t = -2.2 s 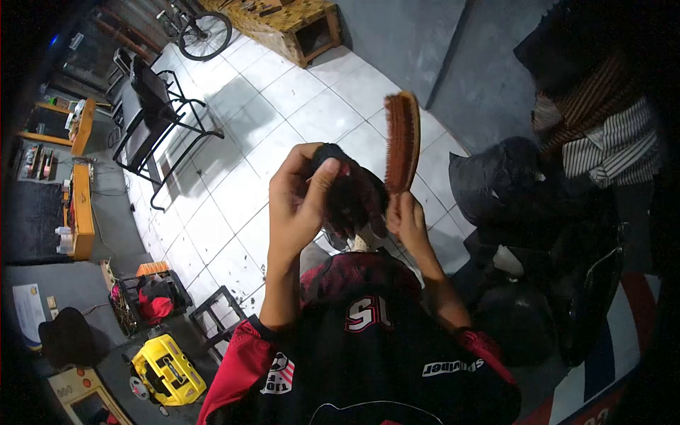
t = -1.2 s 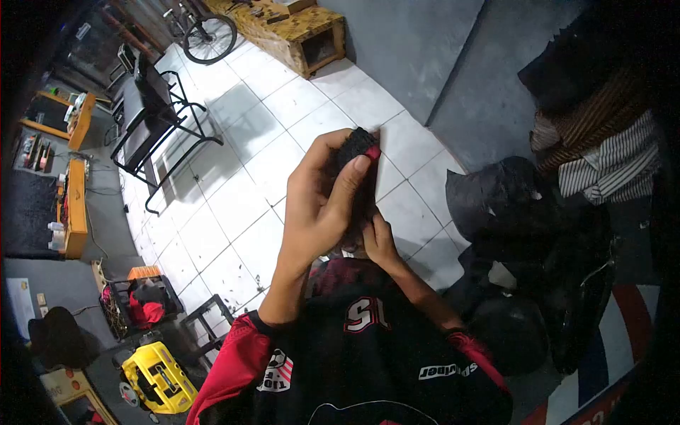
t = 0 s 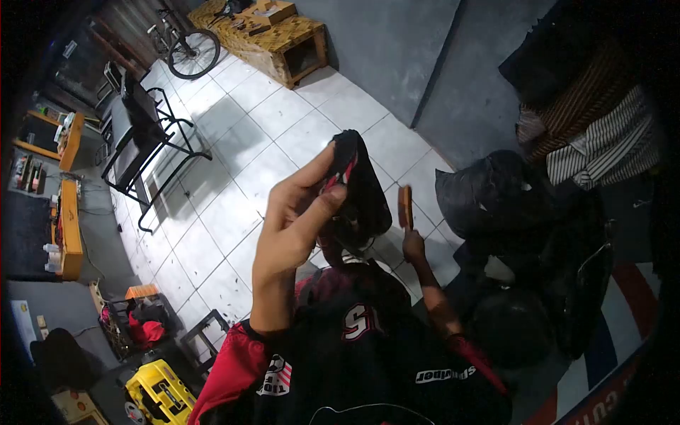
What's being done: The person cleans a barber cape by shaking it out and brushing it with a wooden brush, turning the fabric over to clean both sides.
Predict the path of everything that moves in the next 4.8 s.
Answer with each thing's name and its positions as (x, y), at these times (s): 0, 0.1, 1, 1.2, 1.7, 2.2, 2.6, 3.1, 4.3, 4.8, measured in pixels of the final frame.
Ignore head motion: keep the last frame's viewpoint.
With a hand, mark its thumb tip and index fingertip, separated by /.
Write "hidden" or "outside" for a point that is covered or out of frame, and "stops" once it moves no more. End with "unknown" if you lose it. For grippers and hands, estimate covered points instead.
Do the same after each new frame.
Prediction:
black and red patterned barber cape: (359, 197) (360, 196) (298, 172) (309, 166) (331, 218) (317, 183) (344, 185) (311, 205) (365, 212) (342, 223)
wooden brush: (405, 209) (415, 175) (370, 156) (373, 160) (380, 171) (361, 242) (392, 162) (378, 230) (327, 210) (376, 192)
left hand: (341, 190)/(339, 146) (351, 189)/(346, 150) (334, 200)/(317, 151) (341, 215)/(326, 149) (335, 192)/(332, 165) (311, 185)/(300, 139) (354, 190)/(352, 164) (283, 171)/(287, 153) (309, 210)/(300, 195) (278, 227)/(259, 195)
right hand: (405, 234)/(408, 231) (407, 209)/(402, 214) (357, 221)/(355, 229) (351, 234)/(348, 230) (391, 213)/(384, 228) (383, 256)/(383, 249) (380, 215)/(370, 233) (387, 241)/(390, 245) (363, 238)/(368, 249) (397, 221)/(394, 236)

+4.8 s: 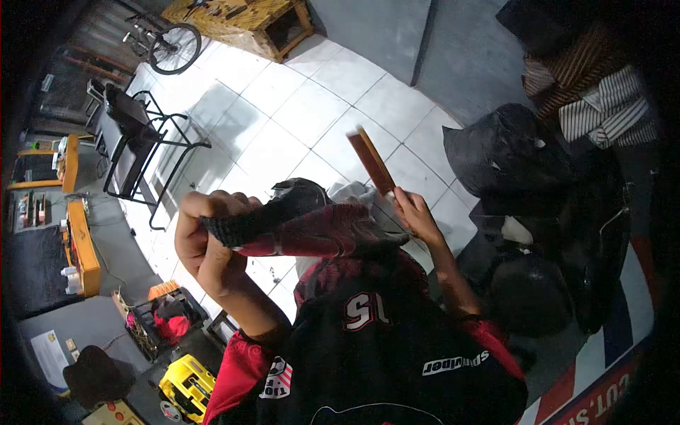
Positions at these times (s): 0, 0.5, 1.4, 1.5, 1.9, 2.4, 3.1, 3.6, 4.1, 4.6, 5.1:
black and red patterned barber cape: (308, 225) (272, 221) (284, 198) (300, 197) (288, 193) (301, 175) (272, 173) (236, 180) (279, 156) (259, 180) (209, 185)
wooden brush: (372, 163) (381, 216) (388, 200) (375, 167) (328, 188) (363, 125) (364, 140) (340, 201) (327, 162) (368, 183) (361, 163)
left hand: (230, 244)/(210, 209) (175, 214)/(175, 193) (227, 170)/(222, 157) (248, 161)/(243, 153) (240, 158)/(243, 149) (278, 168)/(255, 123) (255, 194)/(225, 128) (190, 204)/(173, 129) (277, 179)/(227, 109) (226, 193)/(168, 135) (170, 197)/(114, 159)
right hand: (399, 192)/(398, 208) (387, 221)/(400, 229) (399, 214)/(405, 220) (392, 192)/(394, 202) (352, 215)/(352, 209) (365, 191)/(363, 192) (377, 177)/(372, 189) (368, 217)/(374, 215) (336, 210)/(338, 213) (383, 201)/(389, 203) (363, 223)/(371, 225)

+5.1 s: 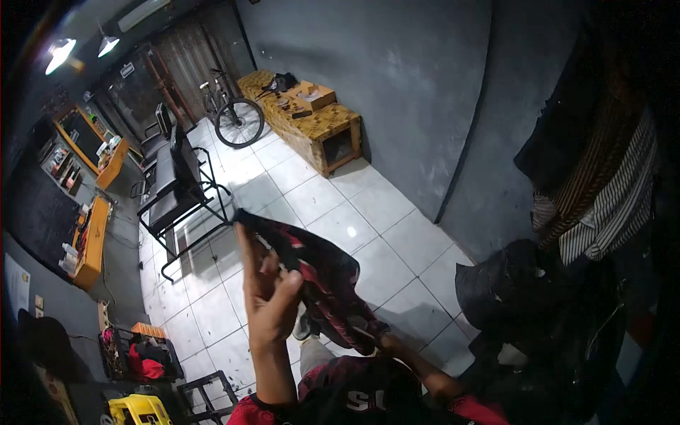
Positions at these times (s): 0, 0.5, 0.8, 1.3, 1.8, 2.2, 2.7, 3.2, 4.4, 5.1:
black and red patterned barber cape: (321, 278) (350, 286) (321, 279) (334, 268) (314, 280) (328, 277) (298, 285) (215, 311) (163, 331) (177, 323)
wooden brush: (387, 289) (389, 258) (383, 255) (373, 248) (382, 307) (350, 296) (367, 264) (344, 324) hidden hidden
left hand: (298, 276)/(242, 225) (339, 284)/(289, 228) (303, 272)/(236, 227) (332, 281)/(274, 229) (298, 277)/(230, 243) (329, 281)/(252, 239) (308, 288)/(233, 265) (197, 306)/(148, 294) (174, 298)/(136, 315) (177, 291)/(140, 310)
right hand: (375, 338)/(381, 342) (385, 307)/(379, 316) (376, 344)/(374, 340) (374, 301)/(369, 314) (394, 322)/(400, 328) (361, 322)/(359, 320) (375, 301)/(373, 309) (351, 336)/(358, 335) (256, 357)/(254, 350) (265, 357)/(266, 350)

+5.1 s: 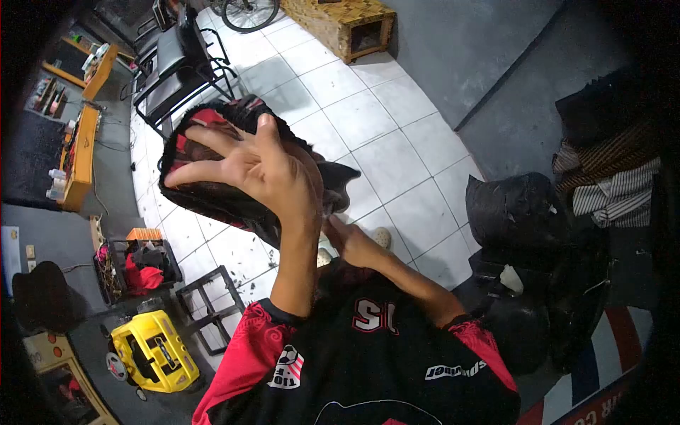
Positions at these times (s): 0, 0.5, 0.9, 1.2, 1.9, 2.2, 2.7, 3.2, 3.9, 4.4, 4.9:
black and red patterned barber cape: (250, 181) (294, 166) (287, 165) (328, 163) (342, 164) (375, 144) (374, 166) (408, 140) (438, 150) (403, 160) (404, 163)
wooden brush: hidden (385, 129) (346, 223) (375, 142) (397, 212) (378, 141) (400, 226) (364, 205) (377, 178) (403, 170) (372, 215)
left hand: (266, 121)/(174, 174) (272, 135)/(181, 183) (275, 136)/(176, 167) (304, 144)/(202, 132) (300, 137)/(227, 111) (386, 151)/(326, 88) (342, 141)/(294, 70) (393, 145)/(364, 64) (428, 164)/(406, 85) (372, 145)/(362, 91) (359, 123)/(363, 95)
right hand: (330, 234)/(330, 225) (384, 185)/(380, 192) (366, 238)/(366, 231) (390, 188)/(390, 193) (406, 229)/(408, 235) (386, 215)/(385, 199) (406, 244)/(410, 246) (372, 227)/(371, 212) (378, 206)/(379, 190) (408, 206)/(404, 210) (383, 231)/(383, 224)

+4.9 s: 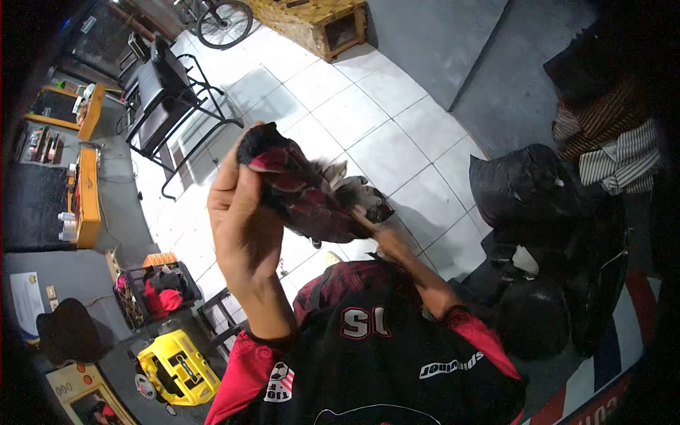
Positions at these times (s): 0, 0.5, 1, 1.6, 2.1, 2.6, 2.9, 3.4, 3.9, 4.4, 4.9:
black and red patterned barber cape: (308, 191) (316, 189) (282, 192) (288, 201) (315, 216) (316, 234) (319, 229) (312, 247) (307, 256) (306, 231) (270, 222)
wooden brush: (359, 218) (339, 150) (386, 222) (363, 219) (308, 189) (385, 221) (356, 162) (383, 228) (309, 235) (364, 170) (374, 240)
left hand: (243, 169)/(254, 131) (299, 163)/(292, 141) (186, 164)/(190, 133) (190, 188)/(170, 161) (217, 192)/(220, 219) (179, 223)/(192, 261) (169, 255)/(207, 299) (174, 265)/(198, 301) (173, 274)/(209, 304) (205, 202)/(218, 222) (193, 191)/(189, 171)
right hand: (373, 233)/(372, 226) (354, 209)/(349, 212) (393, 240)/(399, 242) (378, 239)/(380, 237) (350, 234)/(346, 240) (389, 233)/(393, 240) (392, 200)/(375, 221) (391, 239)/(400, 239) (348, 244)/(358, 258) (387, 206)/(380, 222) (386, 245)/(392, 248)

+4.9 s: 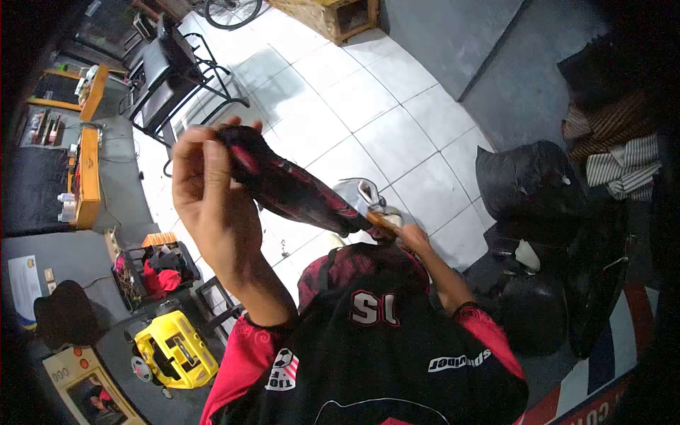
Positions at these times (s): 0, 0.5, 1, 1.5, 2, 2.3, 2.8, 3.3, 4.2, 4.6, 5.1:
black and red patterned barber cape: (292, 186) (332, 178) (302, 174) (289, 187) (304, 186) (283, 202) (318, 200) (263, 191) (276, 209) (257, 231) (322, 241)
wooden brush: (381, 223) (341, 160) (393, 156) (353, 195) (348, 130) (369, 212) (346, 134) (382, 205) (362, 178) (328, 202) (337, 173)
left hand: (207, 147)/(204, 126) (309, 148)/(311, 136) (252, 145)/(225, 103) (243, 162)/(198, 107) (308, 168)/(253, 94) (266, 193)/(218, 117) (301, 165)/(303, 147) (203, 186)/(196, 178) (208, 215)/(186, 215) (189, 266)/(158, 272) (245, 281)/(222, 273)
right hand: (393, 228)/(399, 232) (367, 203)/(365, 215) (402, 183)/(405, 191) (370, 216)/(370, 209) (353, 199)/(347, 184) (384, 230)/(384, 220) (364, 200)/(358, 208) (396, 217)/(401, 221) (386, 202)/(387, 207) (362, 219)/(364, 216) (396, 196)/(390, 212)

